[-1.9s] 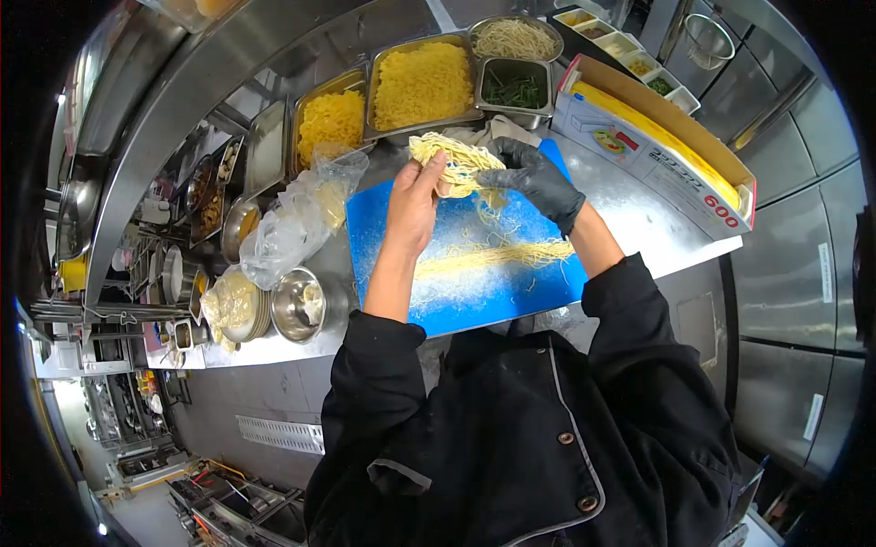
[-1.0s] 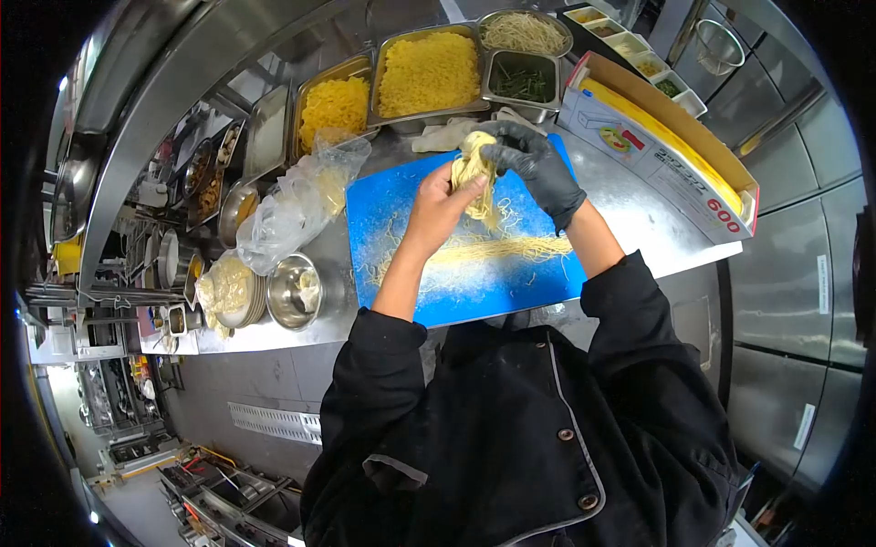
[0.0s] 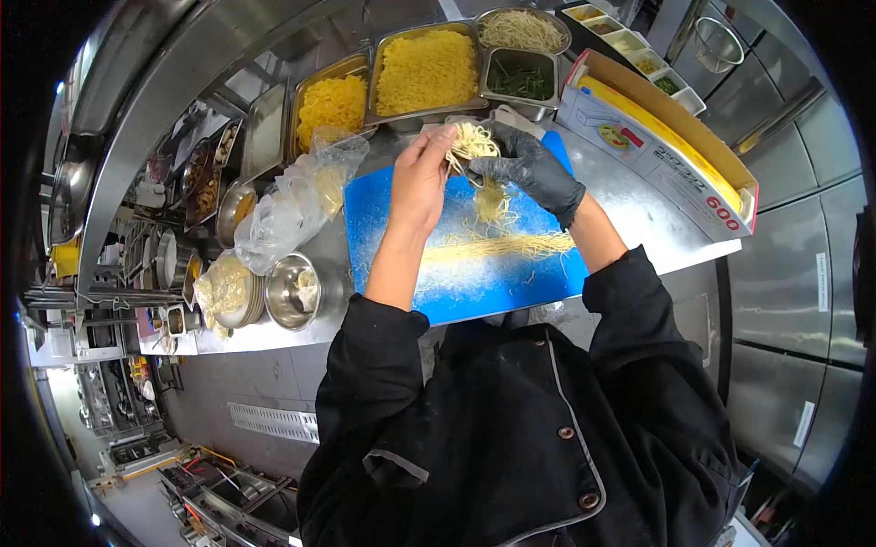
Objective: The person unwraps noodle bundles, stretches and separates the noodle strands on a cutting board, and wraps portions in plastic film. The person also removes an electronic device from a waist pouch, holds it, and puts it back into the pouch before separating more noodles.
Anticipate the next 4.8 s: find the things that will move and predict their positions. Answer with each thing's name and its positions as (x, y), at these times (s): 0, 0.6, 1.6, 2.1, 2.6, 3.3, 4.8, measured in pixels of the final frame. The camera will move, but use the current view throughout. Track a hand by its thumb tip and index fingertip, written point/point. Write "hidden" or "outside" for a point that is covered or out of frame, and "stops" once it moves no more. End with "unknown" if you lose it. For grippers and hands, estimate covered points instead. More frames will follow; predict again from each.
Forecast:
yellow noodle bundle: (478, 156) (479, 164) (469, 175) (475, 177) (476, 157) (483, 107) (484, 103)
left hand: (450, 129)/(460, 134) (468, 146)/(465, 155) (453, 143)/(478, 167) (465, 172)/(483, 188) (478, 186)/(491, 184) (481, 157)/(471, 147) (495, 176)/(482, 165)
right hand: (478, 154)/(464, 141) (482, 143)/(472, 141) (469, 155)/(465, 135) (481, 147)/(473, 133) (486, 118)/(470, 101) (466, 33)/(450, 7) outside

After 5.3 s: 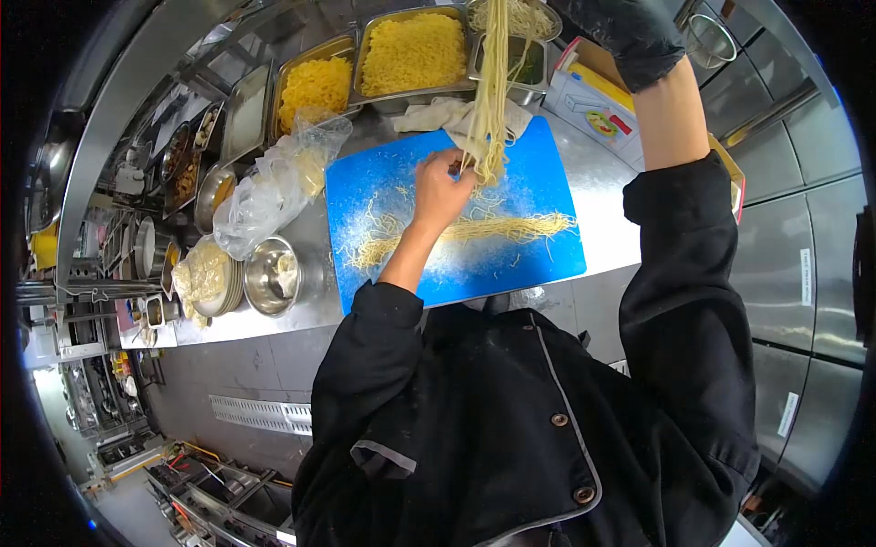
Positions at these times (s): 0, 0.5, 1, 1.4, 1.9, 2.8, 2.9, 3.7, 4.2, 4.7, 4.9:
yellow noodle bundle: (491, 93) (484, 92) (497, 86) (498, 82) (471, 75) (452, 61) (457, 64) (503, 64) (523, 57) (577, 48) (634, 71)
left hand: (473, 166)/(466, 152) (481, 169)/(475, 158) (457, 163)/(448, 161) (435, 180)/(430, 177) (473, 129)/(459, 109) (450, 165)/(450, 162) (445, 172)/(443, 169) (477, 168)/(468, 166) (426, 191)/(423, 188) (401, 200)/(404, 186) (397, 204)/(401, 176)
right hand: outside outside outside outside outside outside outside outside outside outside (729, 3)/outside

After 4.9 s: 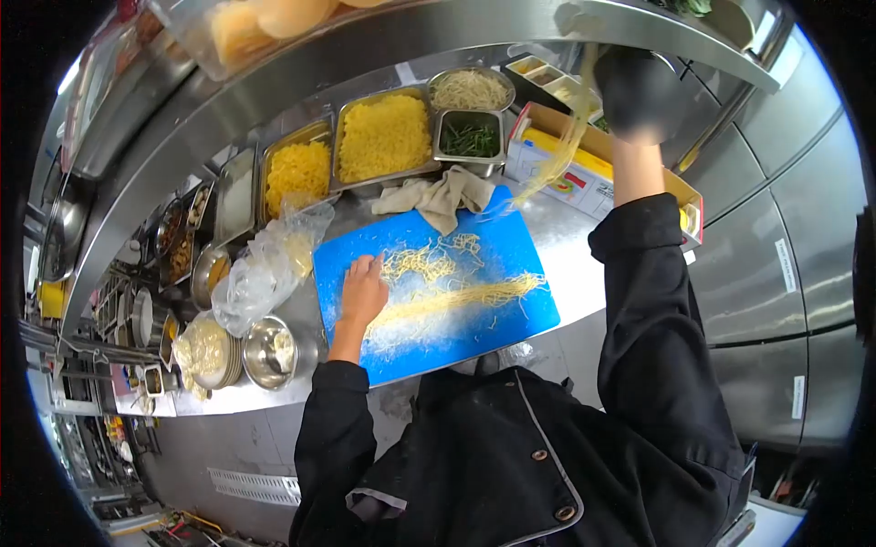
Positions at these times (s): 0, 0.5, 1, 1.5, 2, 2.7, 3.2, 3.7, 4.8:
yellow noodle bundle: (568, 137) (462, 123) (447, 282) (444, 299) hidden hidden hidden hidden hidden
long yellow noodle strands: (452, 301) (452, 301) (452, 301) (452, 301) (433, 308) (429, 296) (429, 296) (429, 296) (407, 314)
loose noodle scraps: (422, 263) (422, 263) (422, 263) (422, 263) (422, 263) (422, 263) (401, 261) (394, 262) hidden
left hand: (380, 282)/(381, 256) (501, 164)/(475, 124) (366, 303)/(365, 301) (367, 319)/(361, 315) (481, 297)/(477, 290) (448, 293)/(447, 286) (386, 274)/(382, 263) (366, 280)/(368, 280) (404, 334)/(389, 304)
right hand: (646, 43)/(637, 31) (503, 39)/(485, 33) (529, 244)/(522, 243) (527, 277)/(521, 270) (528, 274)/(528, 273) (506, 259)/(508, 246) (440, 265)/(440, 254) (477, 241)/(475, 232) (443, 320)/(431, 289)

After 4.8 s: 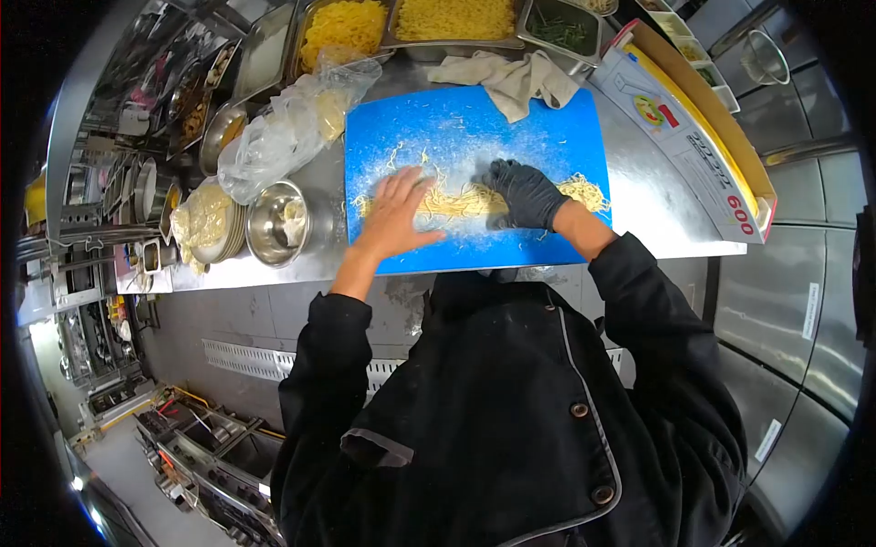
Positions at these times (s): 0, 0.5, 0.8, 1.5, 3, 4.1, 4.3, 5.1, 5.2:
long yellow noodle strands: (463, 204) (458, 203) (494, 200) (519, 200) (496, 195) (480, 198) (471, 198) (464, 194) (504, 194)
left hand: (441, 224)/(432, 185) (420, 212)/(406, 181) (462, 219)/(453, 179) (578, 204)/(582, 179) (569, 187)/(569, 151) (541, 204)/(533, 166) (544, 197)/(532, 171) (537, 174)/(536, 154) (530, 177)/(532, 154)
right hand: (489, 218)/(484, 178) (426, 190)/(427, 167) (493, 192)/(483, 171) (600, 205)/(598, 177) (570, 192)/(573, 162) (566, 193)/(550, 172) (560, 192)/(551, 168) (543, 195)/(550, 191) (542, 197)/(546, 191)

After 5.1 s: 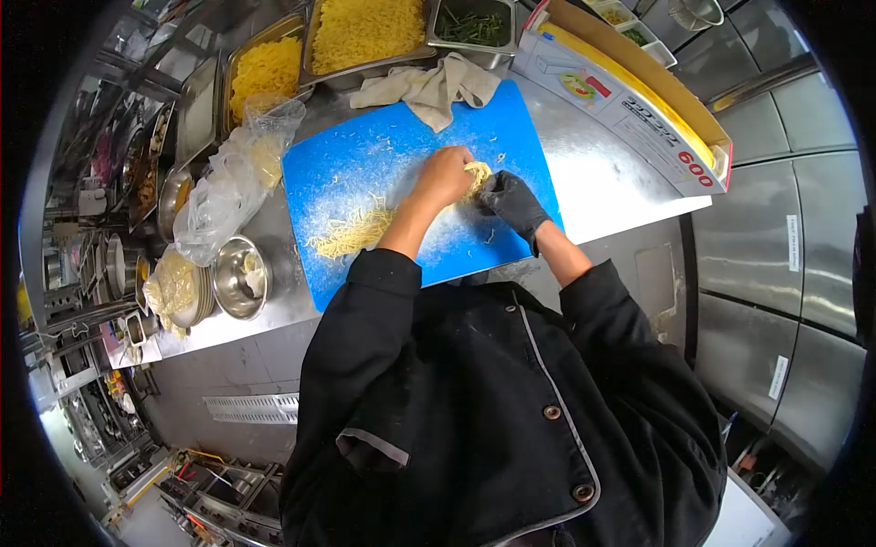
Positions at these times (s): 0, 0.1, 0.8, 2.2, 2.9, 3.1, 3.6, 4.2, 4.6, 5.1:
long yellow noodle strands: (390, 222) (429, 213) (394, 214) (421, 197) (405, 204) (400, 208) (388, 206) (381, 212) stops
left hand: (471, 178)/(467, 158) (465, 183)/(463, 160) (445, 199)/(434, 169) (427, 197)/(412, 174) (399, 224)/(385, 195) (402, 226)/(385, 196) (381, 222)/(366, 198) (379, 229)/(358, 207) (369, 226)/(349, 210) (360, 228)/(345, 210)
right hand: (482, 198)/(488, 192) (480, 200)/(485, 193) (462, 187)/(457, 163) (458, 210)/(449, 179) (431, 215)/(437, 190) (423, 208)/(406, 182) (412, 216)/(401, 186) (405, 212)/(385, 184) (409, 214)/(381, 201) (395, 216)/(376, 177)

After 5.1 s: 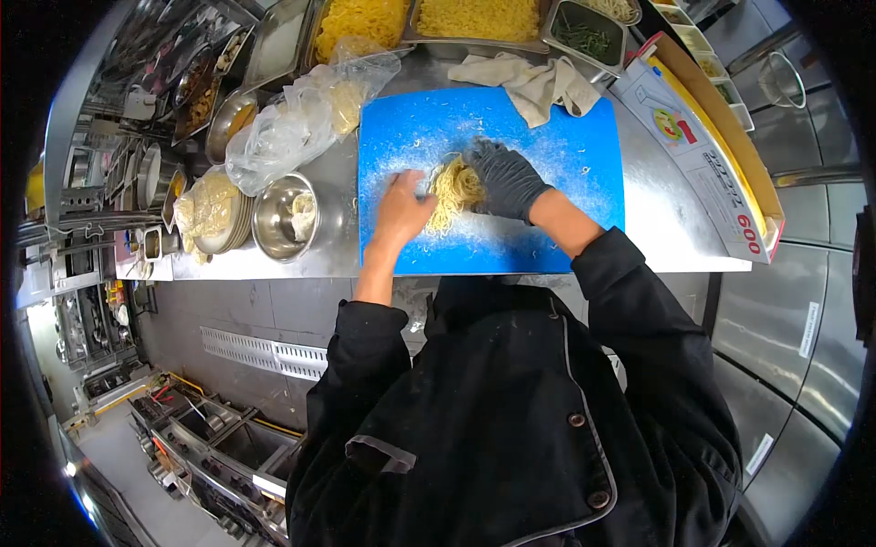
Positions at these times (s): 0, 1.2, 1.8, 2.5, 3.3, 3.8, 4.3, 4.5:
long yellow noodle strands: (453, 189) (456, 191) (449, 200) (440, 193) hidden hidden hidden (650, 231)
clear plastic film sheet: hidden hidden hidden hidden hidden (746, 132) hidden (775, 255)
left hand: (433, 199)/(421, 177) (448, 230)/(440, 202) (450, 235)/(437, 209) (451, 185)/(423, 159) (686, 78)/(679, 64) (697, 57)/(694, 64) unknown
right hand: (474, 197)/(465, 153) (460, 211)/(456, 158) (464, 219)/(429, 177) (462, 215)/(469, 169) (752, 205)/(756, 195) (780, 184)/(776, 187) unknown

